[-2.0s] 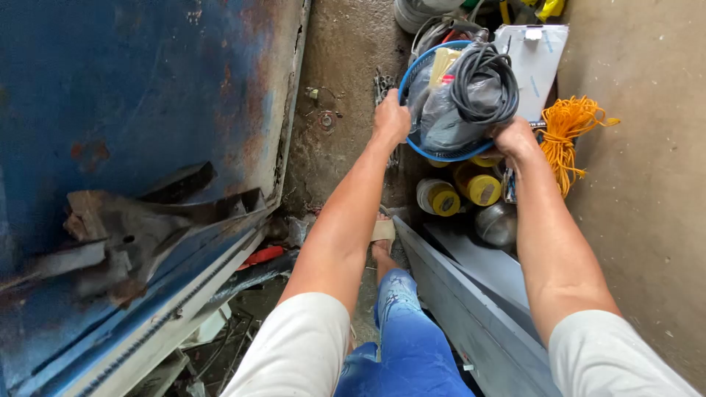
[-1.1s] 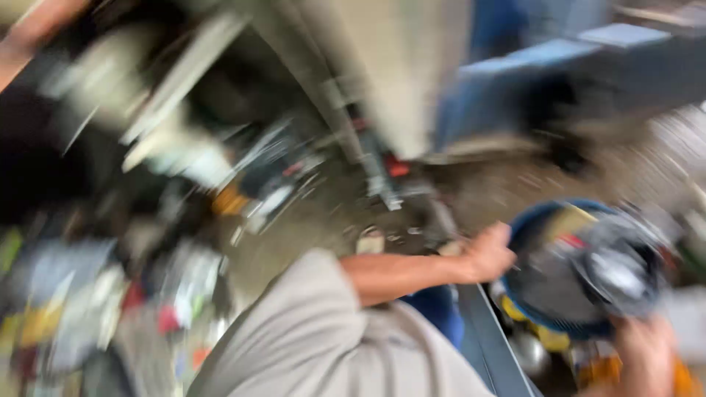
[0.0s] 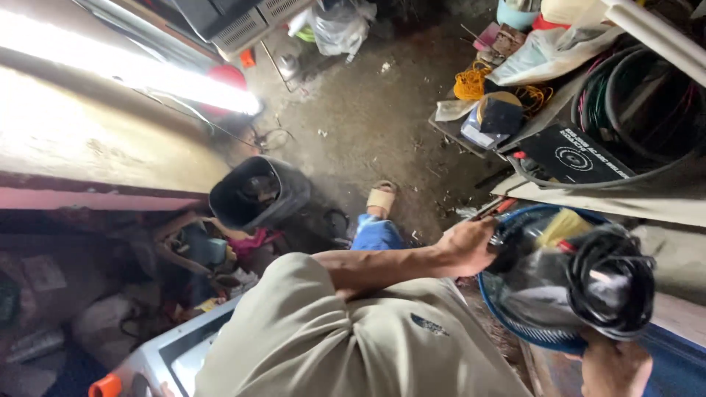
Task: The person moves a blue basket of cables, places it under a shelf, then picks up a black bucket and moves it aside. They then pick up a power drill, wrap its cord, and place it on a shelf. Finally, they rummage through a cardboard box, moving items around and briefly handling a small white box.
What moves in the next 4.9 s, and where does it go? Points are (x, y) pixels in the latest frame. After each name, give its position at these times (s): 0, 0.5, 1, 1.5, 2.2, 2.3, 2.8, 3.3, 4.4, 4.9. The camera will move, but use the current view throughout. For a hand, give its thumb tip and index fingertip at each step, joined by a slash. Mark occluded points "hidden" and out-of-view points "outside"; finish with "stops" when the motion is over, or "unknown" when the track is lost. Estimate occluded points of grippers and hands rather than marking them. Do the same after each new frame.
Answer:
blue plastic basket of cables: (560, 278) (530, 225) (473, 171) (416, 109) (407, 49) (406, 40) (421, 10) outside (273, 48) (277, 54)
left hand: (498, 247)/(497, 228) (463, 211)/(456, 198) (410, 159)/(406, 145) (352, 101)/(354, 96) (355, 49)/(356, 46) (358, 41)/(360, 37) (369, 25)/(368, 23) (326, 25)/(321, 24) (241, 89)/(239, 86) (249, 90)/(248, 89)
right hand: (589, 329)/(589, 323) (572, 271)/(571, 272) (522, 210)/(521, 211) (468, 143)/(464, 132) (455, 69)/(455, 66) (459, 60)/(459, 55) (468, 10)/(470, 6) outside (319, 27)/(319, 26) (315, 25)/(309, 23)

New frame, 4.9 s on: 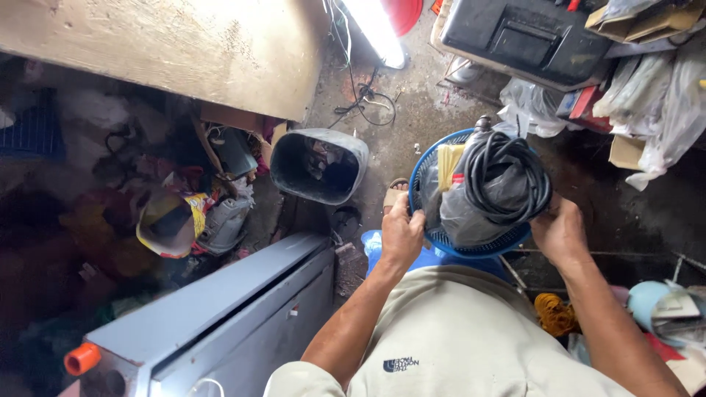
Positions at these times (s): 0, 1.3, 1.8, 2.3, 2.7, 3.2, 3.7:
blue plastic basket of cables: (477, 193) (465, 151) (416, 141) (428, 123) (424, 103) (433, 77) (432, 69)
left hand: (420, 208)/(420, 195) (413, 175)/(411, 165) (384, 173)/(391, 172) (392, 144)/(395, 145) (394, 116)/(397, 118) (401, 88)/(402, 95) (402, 77)/(400, 80)
right hand: (533, 208)/(531, 194) (517, 155)/(518, 135) (458, 125)/(450, 107) (460, 111)/(456, 104) (451, 110)/(448, 106) (456, 87)/(452, 82) (450, 83)/(445, 82)

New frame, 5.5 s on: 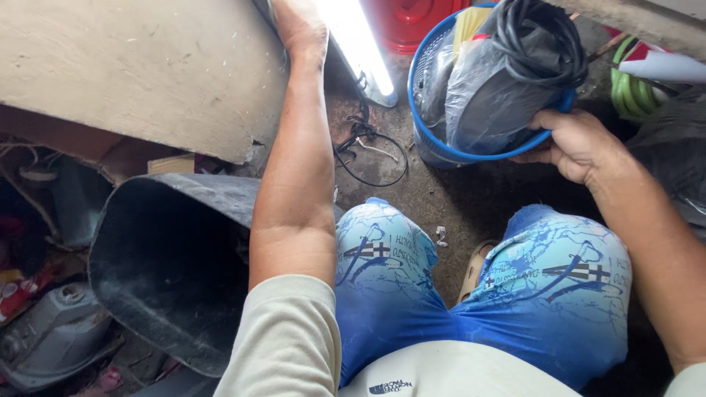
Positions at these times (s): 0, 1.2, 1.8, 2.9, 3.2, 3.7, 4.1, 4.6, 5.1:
blue plastic basket of cables: (491, 86) (491, 91) (478, 56) (514, 23) (512, 9) (477, 6) stops
black bucket: (188, 270) (188, 270) (188, 270) (188, 270) (188, 270) (188, 270) (188, 270) (208, 256) (61, 307)
left hand: outside (432, 60)/(432, 72) (415, 20)/(411, 26) outside outside outside (203, 286)/(148, 334) (274, 341)/(300, 328) outside
right hand: (531, 118)/(521, 112) (523, 127)/(509, 128) (532, 64)/(524, 59) (536, 51)/(523, 66) (469, 117)/(462, 122) (417, 46)/(401, 51) (260, 207)/(283, 171) (298, 217)/(311, 200) (199, 252)/(292, 169)

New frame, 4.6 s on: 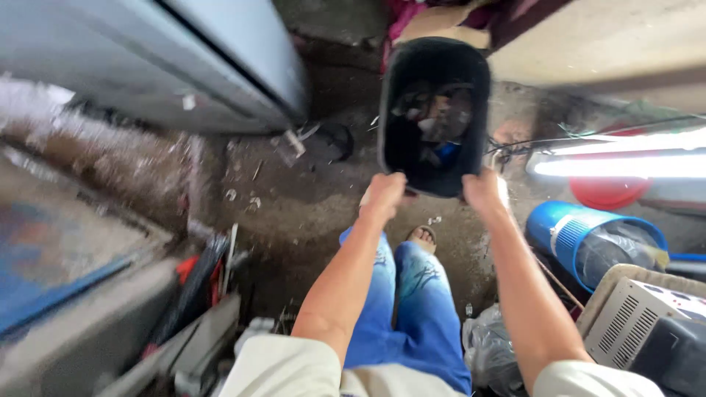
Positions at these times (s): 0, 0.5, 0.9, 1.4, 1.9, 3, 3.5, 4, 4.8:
black bucket: (435, 117) (502, 198) (350, 196) (243, 206) (227, 208) (225, 193) (220, 192) (216, 189) (213, 193)
dirty rectangular block: (289, 147) (289, 147) (289, 147) (287, 148) (284, 150) (326, 140) (324, 148) (309, 166) (114, 340)
black round disc: (330, 142) (330, 142) (330, 142) (330, 142) (330, 142) (330, 142) (330, 142) (321, 165) (129, 356)
left hand: (401, 179)/(407, 188) (454, 288)/(451, 287) (349, 291)/(358, 285) (264, 272)/(273, 260) (259, 247)/(266, 239) (225, 238)/(237, 234) (219, 242)/(212, 237) (231, 232)/(235, 240) (137, 369)/(158, 315)
right hand: (471, 173)/(478, 173) (555, 289)/(559, 279) (399, 254)/(420, 245) (344, 174)/(347, 162) (300, 149)/(290, 142) (338, 143)/(340, 113) (338, 154)/(342, 125) (332, 170)/(331, 146) (268, 146)/(274, 155)

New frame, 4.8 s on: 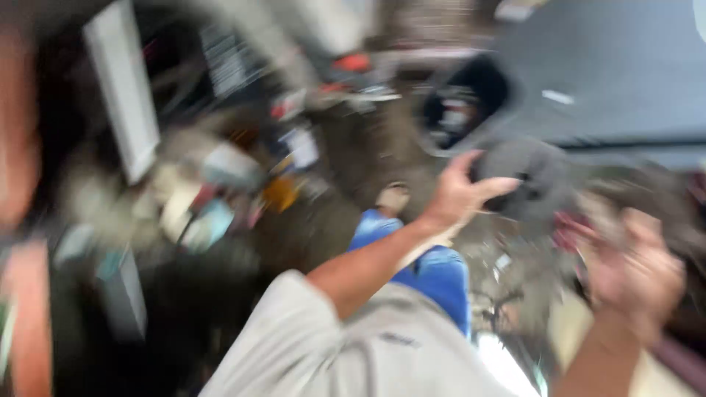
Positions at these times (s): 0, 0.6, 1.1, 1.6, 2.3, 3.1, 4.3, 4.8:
dirty rectangular block: (601, 221) (400, 141) (123, 105) (228, 135) (285, 152) hidden hidden hidden
black round disc: (521, 180) (222, 176) (111, 69) hidden hidden hidden hidden hidden
long fluorescent tube lamp: (510, 366) (510, 366) (510, 366) (510, 366) (510, 366) (510, 366) (510, 366) outside
left hand: (508, 183)/(490, 155) (304, 162)/(316, 142) (152, 47)/(160, 51) (266, 204)/(273, 203) (448, 217)/(472, 190) (550, 279)/(563, 273) (585, 296)/(594, 286) (583, 294)/(592, 285)
right hand: (639, 238)/(631, 240) (477, 145)/(485, 136) (273, 108)/(267, 90) (297, 139)/(304, 131) (458, 191)/(450, 169) outside outside outside

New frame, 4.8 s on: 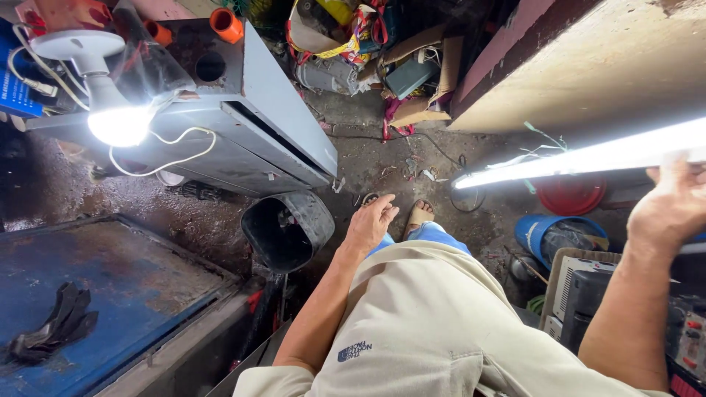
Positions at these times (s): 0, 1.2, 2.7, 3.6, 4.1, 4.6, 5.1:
long fluorescent tube lamp: (590, 158) (551, 111) (487, 161) stops
teal power drill: (393, 22) (393, 22) (393, 22) (393, 22) (392, 17) (372, 18) (393, 66)
yellow printed bag with red handles: (329, 28) (329, 28) (329, 28) (329, 28) (329, 28) (321, 16) (321, 18)
left hand: (395, 210)/(391, 197) (371, 217)/(369, 204) (348, 189)/(349, 179) (357, 146)/(359, 144) (353, 161)/(352, 158) (354, 161)/(354, 157) (340, 174)/(342, 168)
right hand: (677, 155)/(675, 149) (555, 129)/(560, 128) (443, 146)/(443, 154) (373, 63)/(373, 58) (380, 18)/(375, 17) (378, 32)/(378, 28) (391, 89)/(400, 79)

